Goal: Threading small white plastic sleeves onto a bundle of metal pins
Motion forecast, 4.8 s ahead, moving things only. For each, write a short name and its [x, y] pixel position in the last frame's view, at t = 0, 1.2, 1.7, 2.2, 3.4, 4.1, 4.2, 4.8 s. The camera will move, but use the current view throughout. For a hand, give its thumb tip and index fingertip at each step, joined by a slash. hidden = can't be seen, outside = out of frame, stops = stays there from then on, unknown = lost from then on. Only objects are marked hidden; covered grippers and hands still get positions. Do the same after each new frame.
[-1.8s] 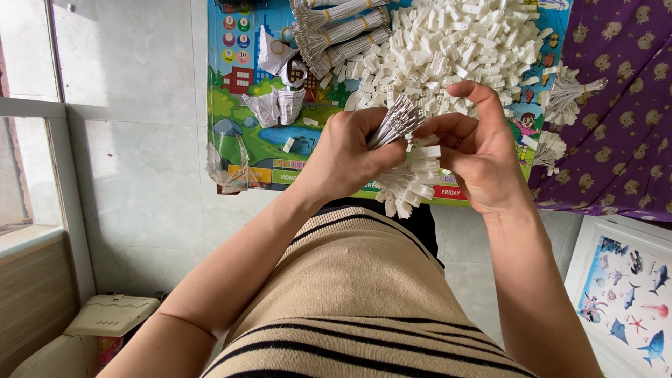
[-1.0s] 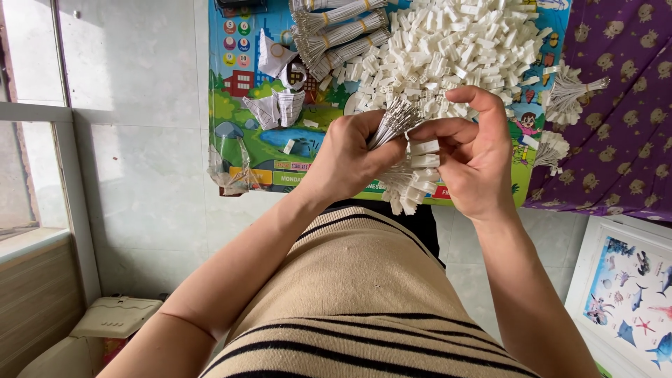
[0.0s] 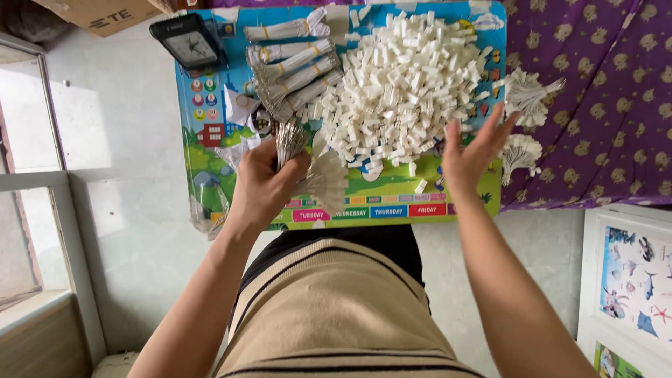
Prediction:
bundle of white wires with metal pins: [299, 160] [308, 176] [332, 222] [327, 214] [319, 227] [330, 232] [328, 229] [330, 226]
handful of white plastic sleeves: hidden [447, 125] [466, 128] [387, 238] [390, 241] [388, 243] [387, 246] [380, 245]
left hand: [306, 160]/[295, 177] [314, 172]/[299, 181] [327, 228]/[330, 238] [337, 224]/[335, 231] [335, 238]/[323, 242] [343, 248]/[323, 252] [340, 243]/[321, 249] [346, 243]/[336, 249]
right hand: [451, 118]/[505, 99] [451, 114]/[447, 114] [475, 107]/[467, 99] [375, 212]/[360, 212] [370, 212]/[359, 214] [362, 207]/[358, 220] [359, 213]/[357, 226] [356, 214]/[350, 221]

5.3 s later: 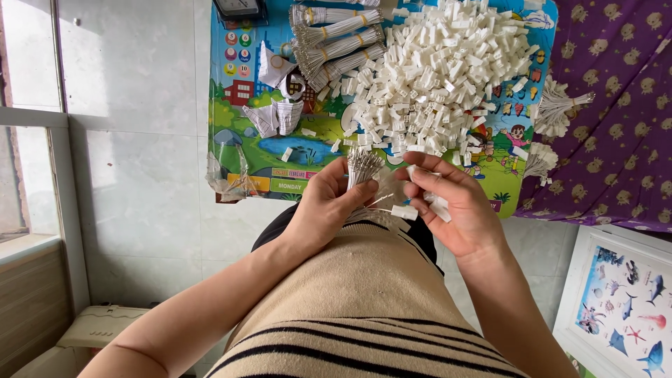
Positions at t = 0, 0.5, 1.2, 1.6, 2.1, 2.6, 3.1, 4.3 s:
handful of white plastic sleeves: [437, 205] [449, 209] [424, 209] [414, 212] [409, 213] [410, 209] [419, 196] [408, 207]
left hand: [385, 181]/[379, 178] [390, 196]/[386, 197] [393, 196]/[384, 202] [384, 198]/[375, 207] [386, 192]/[376, 198] [380, 172]/[376, 180] [381, 185]/[373, 188] [378, 186]/[373, 188]
right hand: [417, 174]/[405, 157] [429, 173]/[416, 153] [409, 165]/[399, 173] [392, 168]/[393, 176] [389, 170]/[389, 175] [400, 162]/[395, 167] [408, 177]/[400, 169] [393, 185]/[383, 182]

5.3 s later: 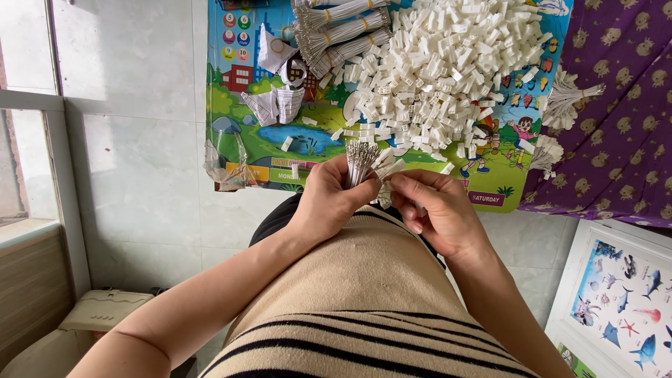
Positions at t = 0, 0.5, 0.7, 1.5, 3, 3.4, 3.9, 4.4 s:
bundle of white wires with metal pins: [363, 168] [371, 172] [369, 167] [369, 166] [376, 177] [379, 175] [374, 171] [370, 169]
handful of white plastic sleeves: [418, 209] [430, 188] [437, 182] [428, 192] [414, 198] [428, 199] [446, 200] hidden
left hand: [383, 185]/[376, 190] [394, 173]/[383, 188] [383, 174]/[380, 180] [391, 177]/[376, 187] [386, 193]/[369, 200] [391, 184]/[384, 188] [384, 182]/[377, 179] [385, 181]/[383, 177]
right hand: [398, 177]/[389, 178] [425, 159]/[409, 150] [431, 173]/[419, 153] [401, 175]/[395, 175] [402, 162]/[390, 181] [431, 151]/[408, 162] [434, 161]/[419, 166] [407, 167]/[403, 175]

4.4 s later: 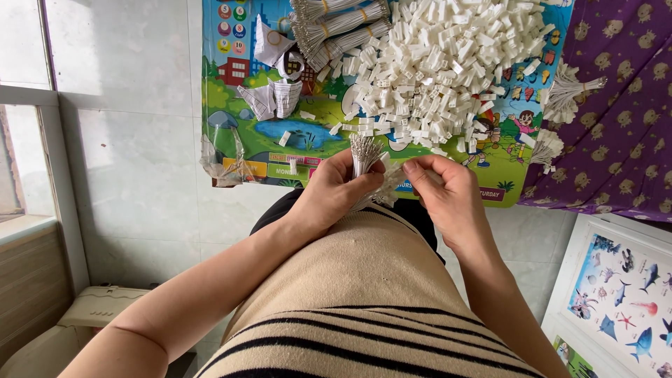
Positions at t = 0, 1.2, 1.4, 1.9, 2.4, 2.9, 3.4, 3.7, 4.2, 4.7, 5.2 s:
handful of white plastic sleeves: hidden [420, 176] [438, 200] [435, 199] [421, 202] [415, 208] [434, 164] [430, 197] [429, 196] [427, 195] [427, 184]
left hand: [384, 176]/[382, 172] [388, 186]/[379, 194] [389, 187]/[379, 196] [384, 186]/[373, 195] [383, 182]/[373, 191] [385, 175]/[375, 185] [382, 169]/[378, 174] [381, 180]/[371, 189] [389, 184]/[383, 187] [387, 187]/[379, 189] [383, 185]/[376, 189]
right hand: [406, 162]/[402, 170] [415, 173]/[402, 160] [418, 170]/[403, 170] [415, 172]/[403, 171] [399, 173]/[388, 172] [391, 174]/[383, 168] [426, 171]/[424, 141] [409, 171]/[398, 158] [411, 160]/[404, 159] [411, 156]/[406, 162] [397, 165]/[392, 169]

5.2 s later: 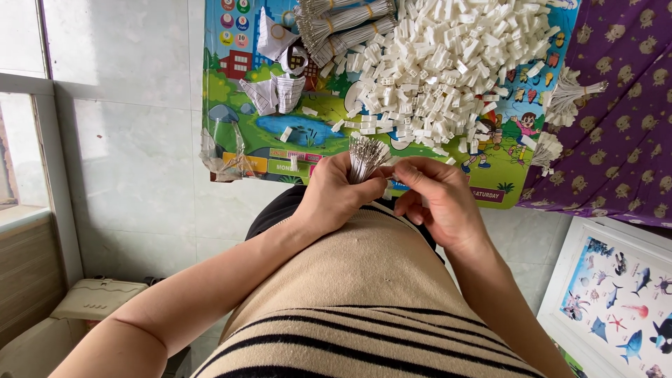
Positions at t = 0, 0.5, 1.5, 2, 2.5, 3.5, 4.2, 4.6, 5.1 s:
bundle of white wires with metal pins: [365, 162] [367, 160] [360, 159] [358, 153] [357, 153] [365, 156] [332, 151] [340, 148] [329, 145]
handful of white plastic sleeves: [430, 184] [429, 174] [409, 169] [399, 167] [397, 165] [395, 168] hidden hidden hidden
handful of white plastic sleeves: hidden hidden hidden hidden hidden hidden [459, 136] [460, 135] [472, 113]
left hand: [386, 184]/[379, 188] [390, 166]/[385, 181] [379, 170]/[370, 183] [377, 165]/[367, 183] [374, 164]/[366, 182] [388, 166]/[383, 172] [344, 150]/[336, 145] [345, 146]/[342, 145] [337, 145]/[334, 142]
right hand: [401, 164]/[395, 168] [431, 144]/[421, 139] [395, 171]/[390, 164] [404, 168]/[405, 159] [396, 164]/[400, 155] [396, 168]/[394, 158] [445, 135]/[462, 123] [447, 134]/[461, 125] [462, 121]/[461, 120]

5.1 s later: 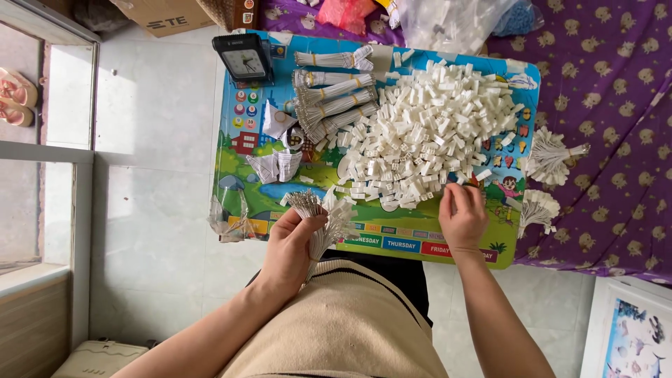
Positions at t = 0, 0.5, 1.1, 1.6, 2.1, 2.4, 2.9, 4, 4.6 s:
bundle of white wires with metal pins: [319, 217] [341, 221] [349, 219] stops
handful of white plastic sleeves: [456, 183] [401, 231] [391, 241] [407, 236] [403, 240] [402, 245] [399, 251] [414, 246] [416, 244]
left hand: [326, 217]/[324, 214] [357, 227]/[361, 216] [363, 231]/[353, 240] [364, 239]/[356, 251] [357, 238]/[352, 251] [357, 237]/[353, 250] [357, 241]/[354, 252] [367, 236]/[357, 243] [363, 241]/[348, 252]
right hand: [448, 190]/[447, 189] [398, 206]/[388, 203] [372, 217]/[363, 215] [384, 212]/[375, 204] [379, 218]/[373, 210] [370, 224]/[368, 218] [369, 231]/[365, 225] [394, 224]/[380, 210] [397, 222]/[385, 216]

